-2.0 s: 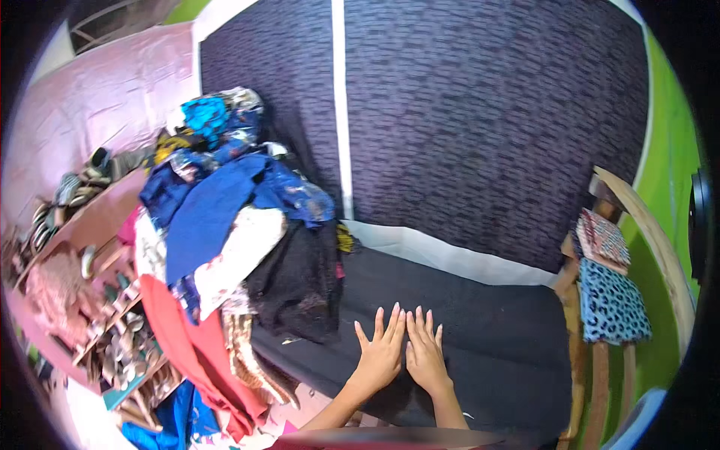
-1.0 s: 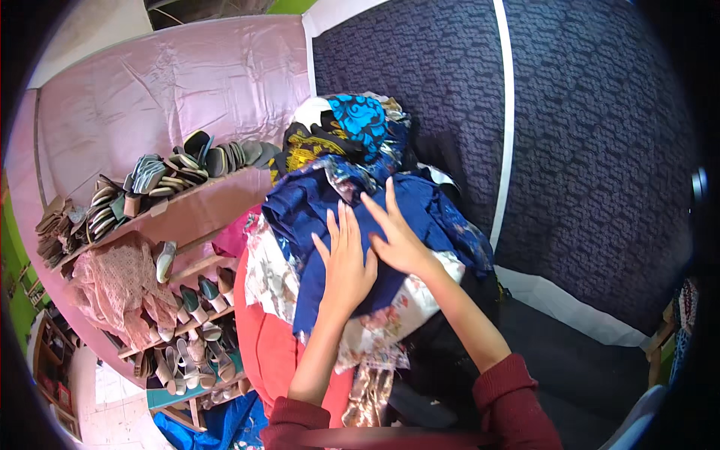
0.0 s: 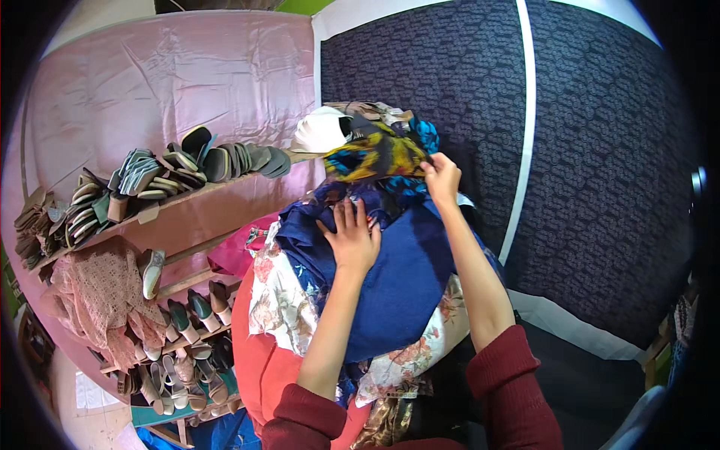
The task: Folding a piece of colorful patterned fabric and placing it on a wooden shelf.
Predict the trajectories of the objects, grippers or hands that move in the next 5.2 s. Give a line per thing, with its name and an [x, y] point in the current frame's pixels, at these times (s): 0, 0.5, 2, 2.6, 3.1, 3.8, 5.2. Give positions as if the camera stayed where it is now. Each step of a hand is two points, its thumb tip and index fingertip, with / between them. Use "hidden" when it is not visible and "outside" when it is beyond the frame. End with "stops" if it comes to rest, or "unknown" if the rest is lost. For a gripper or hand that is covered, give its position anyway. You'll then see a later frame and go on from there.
blue floral fabric with yellow and black border: [388, 153] [520, 264] [567, 376] [588, 418] [573, 436] [572, 417] [581, 413]
left hand: [375, 226]/[357, 200] [492, 334]/[480, 273] [525, 436]/[542, 424] [473, 399]/[481, 404] [505, 408]/[501, 404] [542, 399]/[543, 372] outside/[527, 439]
right hand: [423, 162]/[426, 159] [549, 278]/[546, 269] [576, 398]/[586, 384] [619, 436]/[625, 426] outside/[569, 438] [612, 364]/[614, 354] outside

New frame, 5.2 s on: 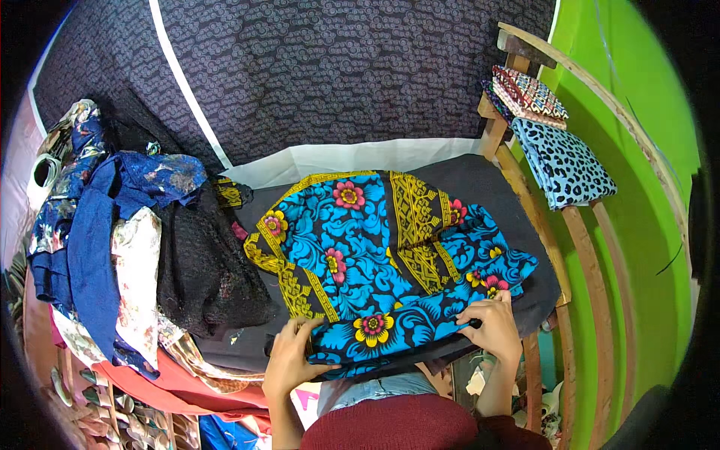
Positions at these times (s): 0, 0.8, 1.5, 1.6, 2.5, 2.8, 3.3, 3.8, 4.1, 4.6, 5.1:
blue floral fabric with yellow and black border: [377, 270] [378, 314] [369, 307] [372, 300] [378, 342] [375, 351] [370, 369] [371, 401] [373, 425] [381, 441] [383, 444]
left hand: [333, 366]/[322, 324] [287, 337]/[296, 329] [319, 386]/[303, 354] [309, 362]/[301, 343] [323, 432]/[316, 423] [369, 409]/[361, 388] [360, 440]/[354, 431] outside outside outside outside
right hand: [461, 332]/[465, 325] [439, 397]/[440, 395] [407, 381]/[420, 355] [405, 363]/[411, 335] [418, 434]/[420, 438] outside outside outside outside outside outside

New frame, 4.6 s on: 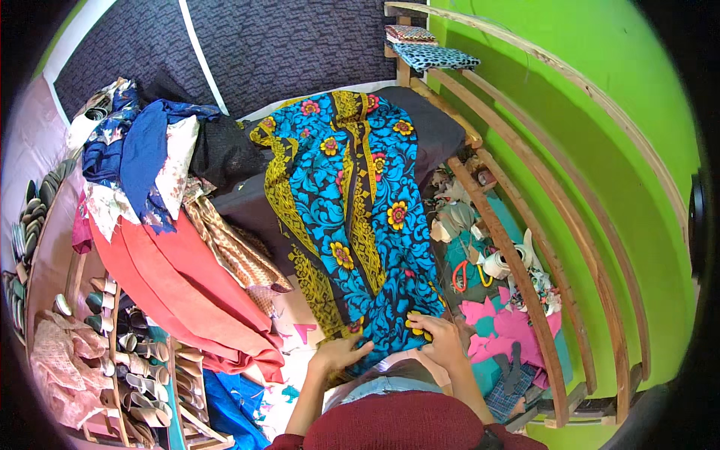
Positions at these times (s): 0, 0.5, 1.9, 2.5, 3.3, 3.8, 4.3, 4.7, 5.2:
blue floral fabric with yellow and black border: [351, 225] [354, 232] [340, 285] [333, 284] [332, 270] [330, 276] [331, 291] [344, 304] [344, 315]
left hand: [373, 346]/[360, 335] [374, 324]/[361, 308] [333, 419]/[329, 398] [319, 419]/[333, 402] [316, 420]/[319, 403] [296, 428]/[308, 415] [299, 432]/[301, 402] [328, 424]/[341, 410] [317, 439]/[321, 431]
right hand: [426, 342]/[414, 326] [422, 361]/[413, 348] [406, 419]/[397, 404] [365, 416]/[360, 382] [338, 421]/[342, 391] [341, 375]/[351, 344] [363, 402]/[359, 392] outside/[353, 441] outside/[388, 445]

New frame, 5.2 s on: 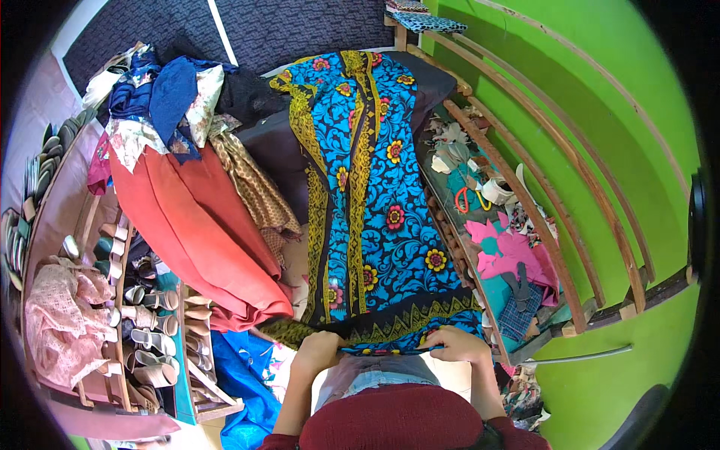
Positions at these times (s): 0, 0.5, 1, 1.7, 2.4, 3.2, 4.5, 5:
blue floral fabric with yellow and black border: [366, 208] [376, 234] [370, 235] [381, 228] [403, 237] [396, 246] [388, 260] [381, 268]
left hand: [342, 356]/[346, 347] [355, 379]/[374, 367] [383, 398]/[407, 380] [375, 392]/[396, 372] [414, 392]/[408, 381] [363, 391]/[370, 381] [299, 413]/[312, 392] [341, 414]/[349, 408]
right hand: [433, 356]/[419, 349] [446, 379]/[430, 376] [378, 319]/[377, 297] [420, 342]/[418, 328] [449, 393]/[440, 383] [485, 371]/[480, 362] [498, 363]/[496, 356] [429, 405]/[412, 389]

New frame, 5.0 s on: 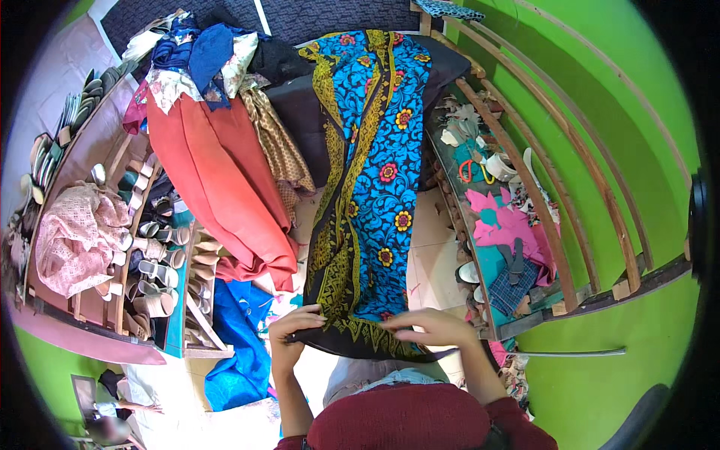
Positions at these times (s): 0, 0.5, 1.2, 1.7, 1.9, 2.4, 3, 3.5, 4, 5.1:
blue floral fabric with yellow and black border: [369, 191] [366, 183] [367, 179] [370, 172] [373, 170] [379, 177] [370, 178] [361, 156] [332, 124] [341, 92]
left hand: [310, 332]/[318, 323] [320, 324]/[319, 322] [337, 335]/[342, 333] [347, 341]/[354, 342] [354, 344]/[361, 345] [347, 365]/[353, 364] [336, 359]/[348, 351] [328, 303]/[334, 304] [303, 237]/[305, 233] [309, 172]/[317, 160]
right hand: [400, 343]/[386, 324] [343, 347]/[322, 316] [350, 302]/[331, 294] [367, 309]/[363, 297] [384, 311]/[383, 298] [396, 317]/[391, 310] [378, 246]/[379, 242] [422, 238]/[419, 238] [318, 259]/[333, 222] [314, 198]/[319, 193]

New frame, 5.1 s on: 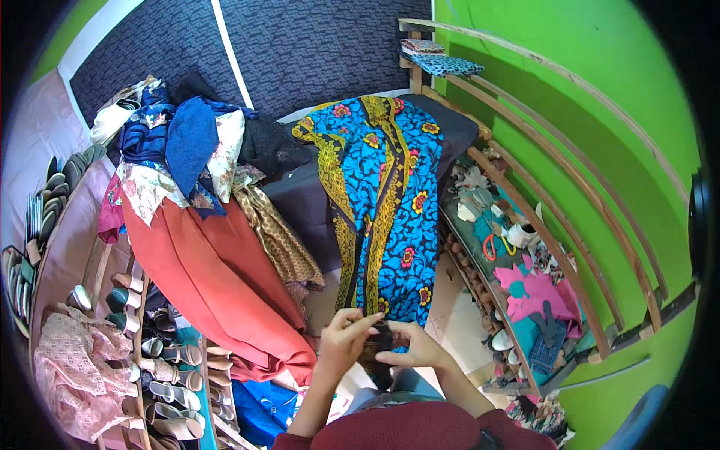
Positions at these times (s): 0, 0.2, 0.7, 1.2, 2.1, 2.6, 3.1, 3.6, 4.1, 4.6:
blue floral fabric with yellow and black border: [385, 214] [381, 197] [392, 188] [389, 186] [363, 170] [367, 152] [355, 144] [361, 140] [370, 109] [368, 113]
left hand: [366, 324]/[377, 312] [335, 281]/[339, 274] [252, 249]/[255, 246] [352, 257]/[338, 244] [337, 278]/[331, 265] [247, 197]/[245, 197] [248, 157]/[246, 154] [286, 144]/[266, 139] [368, 116]/[350, 124] [348, 127]/[346, 123]
right hand: [378, 352]/[379, 342] [428, 285]/[429, 283] [527, 226]/[526, 219] [479, 218]/[478, 210] [490, 122]/[511, 103] [515, 137]/[531, 123] [482, 129]/[495, 115] [451, 97]/[464, 86] [372, 132]/[366, 108] [364, 130]/[355, 112]

